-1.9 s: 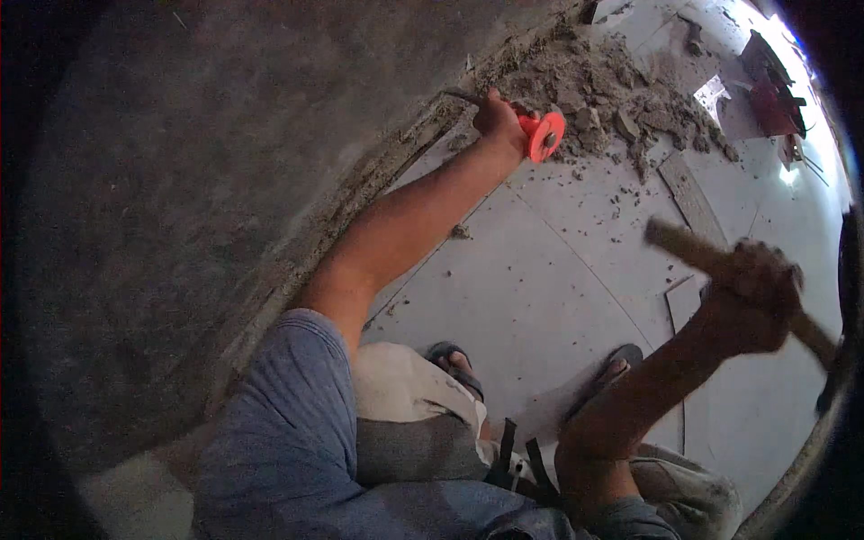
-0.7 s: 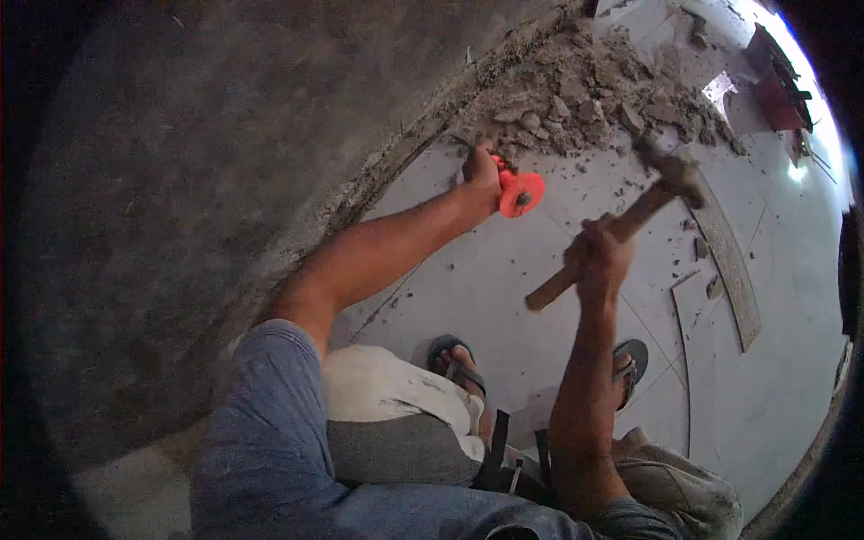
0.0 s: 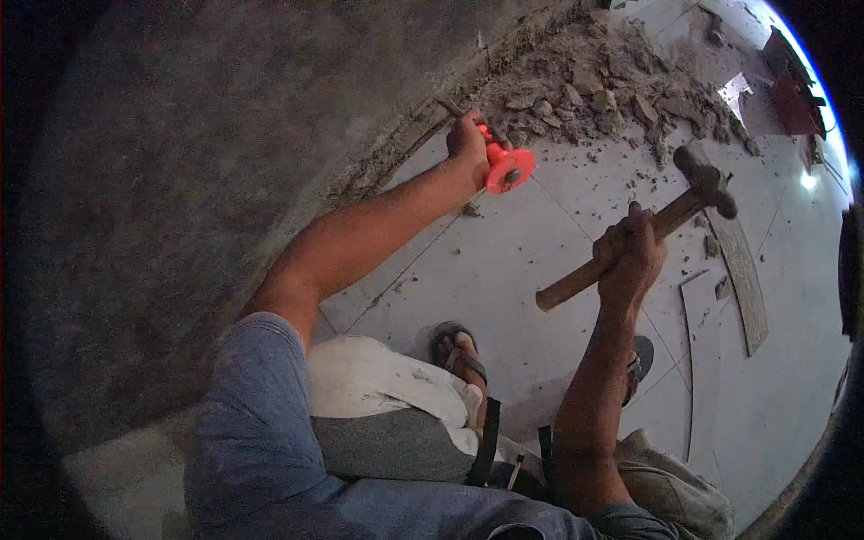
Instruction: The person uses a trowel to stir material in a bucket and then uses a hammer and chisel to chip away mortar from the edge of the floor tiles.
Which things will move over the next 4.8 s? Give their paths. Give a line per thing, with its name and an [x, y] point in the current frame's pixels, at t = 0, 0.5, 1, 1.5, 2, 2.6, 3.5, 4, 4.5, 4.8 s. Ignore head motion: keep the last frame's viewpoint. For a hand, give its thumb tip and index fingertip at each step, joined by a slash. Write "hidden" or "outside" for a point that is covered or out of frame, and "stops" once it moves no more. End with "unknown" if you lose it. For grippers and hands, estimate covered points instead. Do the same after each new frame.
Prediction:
wooden-handled hammer: [651, 228] [732, 272] [523, 249] [622, 256] [763, 308] [744, 300] [617, 220] [547, 235] [532, 212] [741, 260]
chisel with orange hand guard: [486, 139] [487, 134] [489, 124] [497, 114] [491, 112] [491, 111] [492, 110] [494, 114] [489, 107] [480, 106]
left hand: [475, 112]/[484, 124] [471, 108]/[483, 119] [468, 89]/[488, 96] [482, 85]/[493, 94] [472, 88]/[484, 93] [471, 85]/[487, 92] [478, 87]/[492, 96] [472, 81]/[488, 89] [478, 86]/[493, 92] [458, 81]/[478, 85]
right hand: [641, 214]/[635, 228] [744, 252]/[726, 266] [495, 251]/[497, 256] [557, 226]/[550, 232] [766, 296]/[750, 281] [739, 272]/[718, 256] [573, 228]/[571, 227] [521, 231]/[526, 233] [504, 216]/[503, 222] [759, 242]/[743, 240]

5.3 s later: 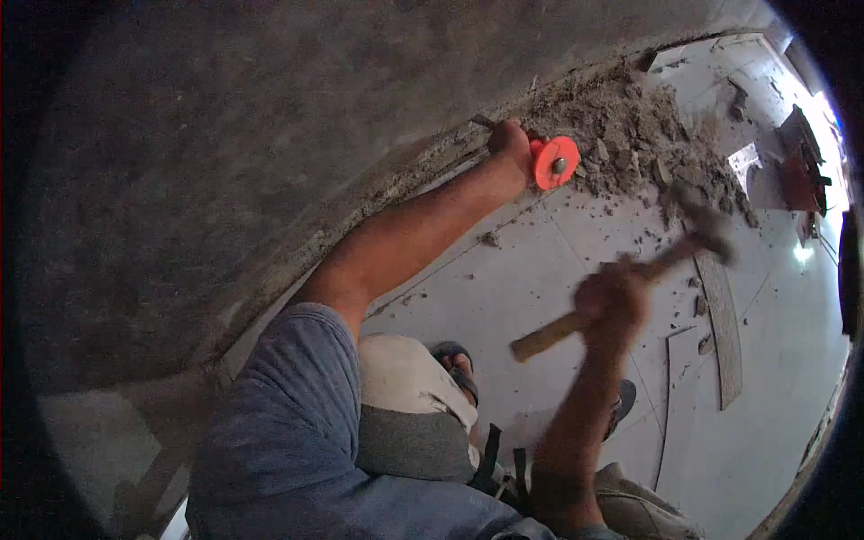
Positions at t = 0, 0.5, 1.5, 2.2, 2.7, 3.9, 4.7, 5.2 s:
wooden-handled hammer: [637, 277] [561, 266] [619, 302] stops
chisel with orange hand guard: [528, 143] [514, 156] [511, 251] [675, 370] [652, 439] [640, 428] stops
left hand: [513, 119]/[528, 129] [508, 135]/[523, 145] [542, 234]/[535, 252] [635, 321]/[621, 337] [556, 286]/[547, 293] [417, 496]/[427, 450] unknown
right hand: [625, 274]/[616, 279] [537, 268]/[540, 274] [618, 288]/[632, 285] [688, 371]/[688, 374] [661, 443]/[665, 442] [695, 520]/[700, 509] unknown

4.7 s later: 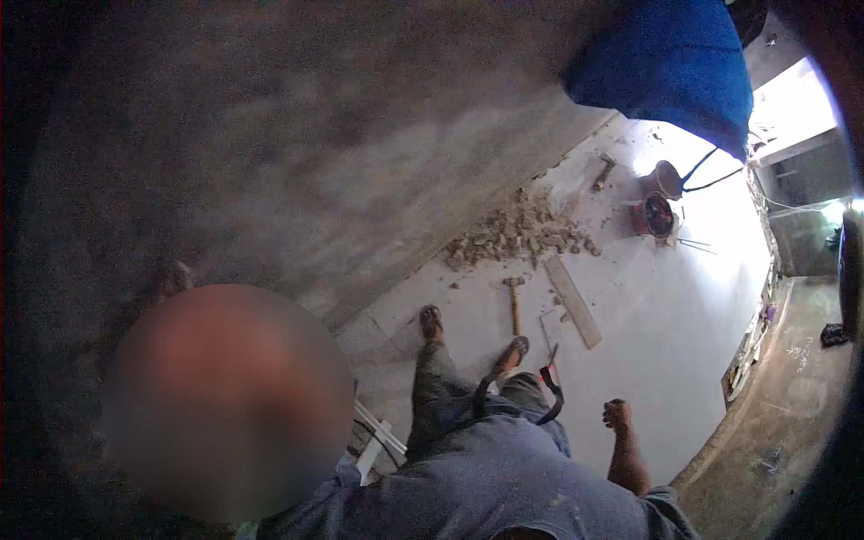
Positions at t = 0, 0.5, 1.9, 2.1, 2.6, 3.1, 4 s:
left hand: [185, 316]/[170, 310] [187, 346]/[172, 327] [644, 469]/[646, 461] [669, 465]/[671, 464] [722, 436]/[720, 432] [735, 433]/[731, 430] [712, 363]/[706, 365]
right hand: [607, 404]/[607, 407] [547, 337]/[549, 340] [645, 483]/[646, 476] [660, 482]/[659, 475] [716, 457]/[711, 452] [726, 441]/[721, 439] [736, 406]/[732, 407]

